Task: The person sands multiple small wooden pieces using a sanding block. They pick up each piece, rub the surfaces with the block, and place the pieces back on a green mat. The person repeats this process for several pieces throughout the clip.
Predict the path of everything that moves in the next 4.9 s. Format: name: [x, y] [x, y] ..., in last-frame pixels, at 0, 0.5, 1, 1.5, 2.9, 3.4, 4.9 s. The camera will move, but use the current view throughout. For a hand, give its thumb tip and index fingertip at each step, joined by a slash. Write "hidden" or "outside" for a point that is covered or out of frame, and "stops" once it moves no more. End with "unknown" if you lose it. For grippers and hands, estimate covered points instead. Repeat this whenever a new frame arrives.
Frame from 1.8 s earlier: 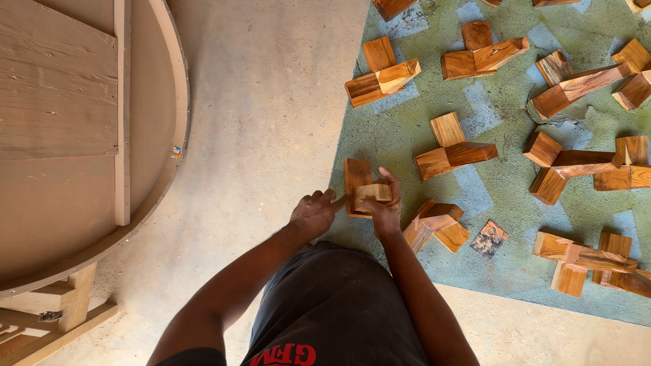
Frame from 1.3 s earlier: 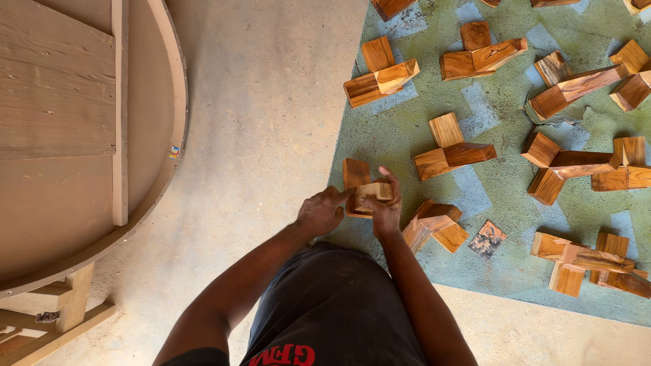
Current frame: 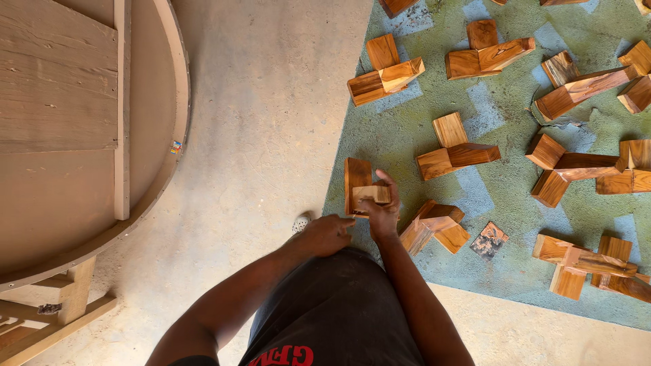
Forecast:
left hand: [350, 239]/[355, 217] [348, 206]/[352, 187] [346, 226]/[350, 205] [343, 207]/[345, 175] [345, 212]/[345, 183] [350, 216]/[348, 184] [350, 213]/[345, 179]
right hand: [364, 200]/[378, 171] [360, 199]/[375, 172] [369, 187]/[388, 170] [368, 172]/[381, 164] [360, 173]/[374, 167] [368, 170]/[378, 166] [363, 172]/[376, 166]

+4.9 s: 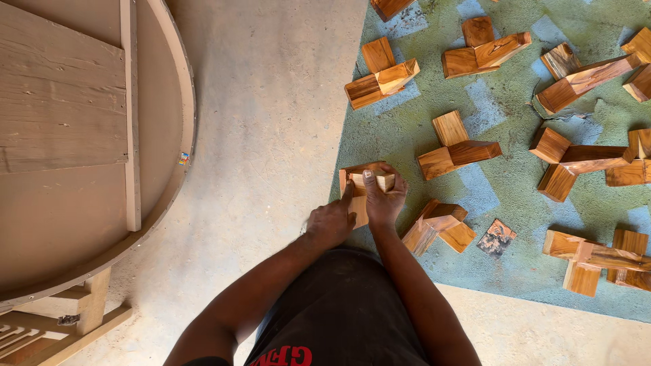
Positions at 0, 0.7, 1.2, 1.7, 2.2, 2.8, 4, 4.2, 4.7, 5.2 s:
wooden furniture leg with L-shaped base: [360, 189] [359, 189] [358, 189] [377, 189] [361, 182] [372, 197] [368, 198] stops
left hand: [355, 216]/[347, 182] [353, 215]/[347, 185] [356, 225]/[347, 191] [342, 211]/[341, 192] [349, 203]/[343, 178] [355, 209]/[351, 185] [370, 224]/[364, 197] [370, 212]/[361, 182] [374, 238]/[369, 207] [371, 231]/[364, 198]
right hand: [365, 174]/[378, 168] [364, 175]/[377, 167] [358, 178]/[371, 170] [412, 175]/[416, 183] [369, 177]/[381, 166] [381, 176]/[393, 178] [385, 166]/[384, 173] stops

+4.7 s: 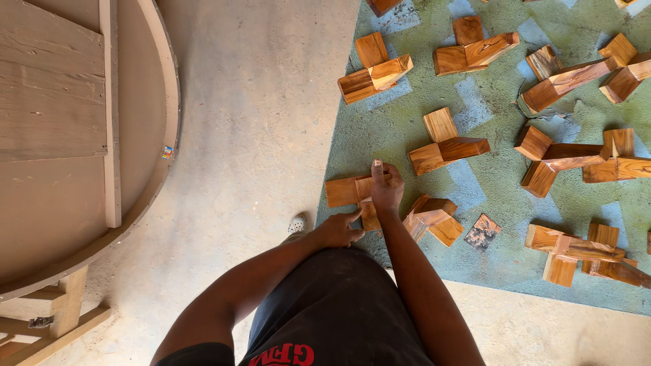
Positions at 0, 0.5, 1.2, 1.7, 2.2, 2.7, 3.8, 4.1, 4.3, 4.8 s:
left hand: [365, 233]/[359, 202] [361, 227]/[355, 194] [363, 211]/[352, 179] [340, 237]/[341, 218] [370, 253]/[373, 234] [431, 227]/[436, 195] [432, 234]/[421, 234] [393, 233]/[382, 236] [366, 224]/[361, 229] [340, 209]/[337, 211]
right hand: [375, 160]/[375, 168] [374, 159]/[374, 168] [375, 157]/[373, 168] [385, 176]/[395, 169] [423, 288]/[418, 283] [443, 328]/[433, 325] [482, 267]/[470, 262] [466, 231]/[456, 225] [431, 213]/[425, 202] [359, 182]/[363, 155]

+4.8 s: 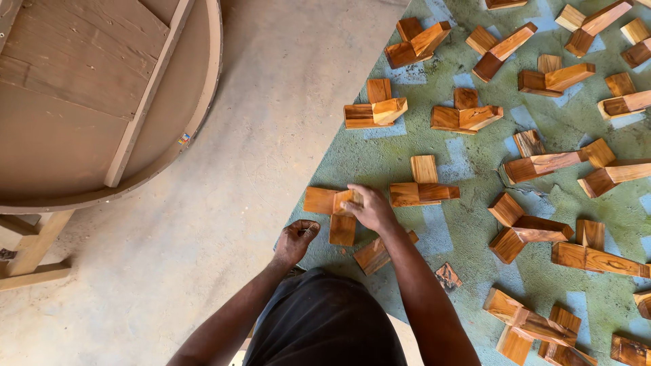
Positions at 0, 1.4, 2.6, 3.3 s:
left hand: [317, 226]/[315, 229] [342, 259]/[338, 235] [331, 247]/[330, 224] [316, 243]/[316, 222]
right hand: [340, 204]/[351, 182] [352, 191]/[346, 195] [349, 193]/[347, 199] [346, 193]/[344, 200]

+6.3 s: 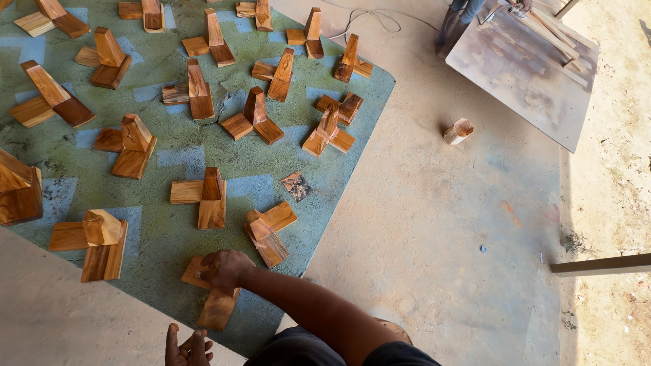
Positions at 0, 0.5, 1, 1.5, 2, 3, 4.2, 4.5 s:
wooden furniture leg with L-shaped base: [214, 290] [212, 291] [212, 293] [222, 277] [223, 278] [237, 281] [242, 277] [241, 278]
right hand: [194, 276]/[203, 264] [180, 287]/[188, 273] [184, 286]/[192, 276] [215, 254]/[228, 252] [221, 254]/[224, 250] [280, 277]/[269, 255] [279, 290]/[270, 260] [277, 291]/[268, 262]

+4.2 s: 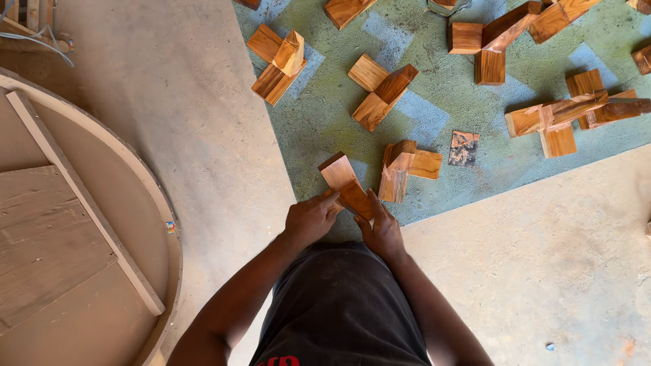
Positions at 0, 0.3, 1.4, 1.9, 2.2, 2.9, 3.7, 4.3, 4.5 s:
wooden furniture leg with L-shaped base: [346, 188] [346, 189] [355, 211] [342, 193] stops
wooden furniture leg with pale streak: [405, 166] [405, 166] [405, 166] [405, 166] [405, 166] [421, 188] stops
left hand: [334, 214]/[334, 193] [329, 212]/[329, 195] [311, 214]/[307, 195] [299, 201]/[290, 179] [301, 202]/[292, 181] [348, 217]/[346, 191] [387, 214]/[402, 182] [383, 212]/[396, 185] [378, 213]/[389, 186]
right hand: [357, 218]/[370, 190] [355, 218]/[368, 190] [364, 232]/[378, 206] [355, 202]/[364, 183] [384, 176]/[401, 163] [454, 194]/[458, 195] [428, 213]/[426, 210] stops

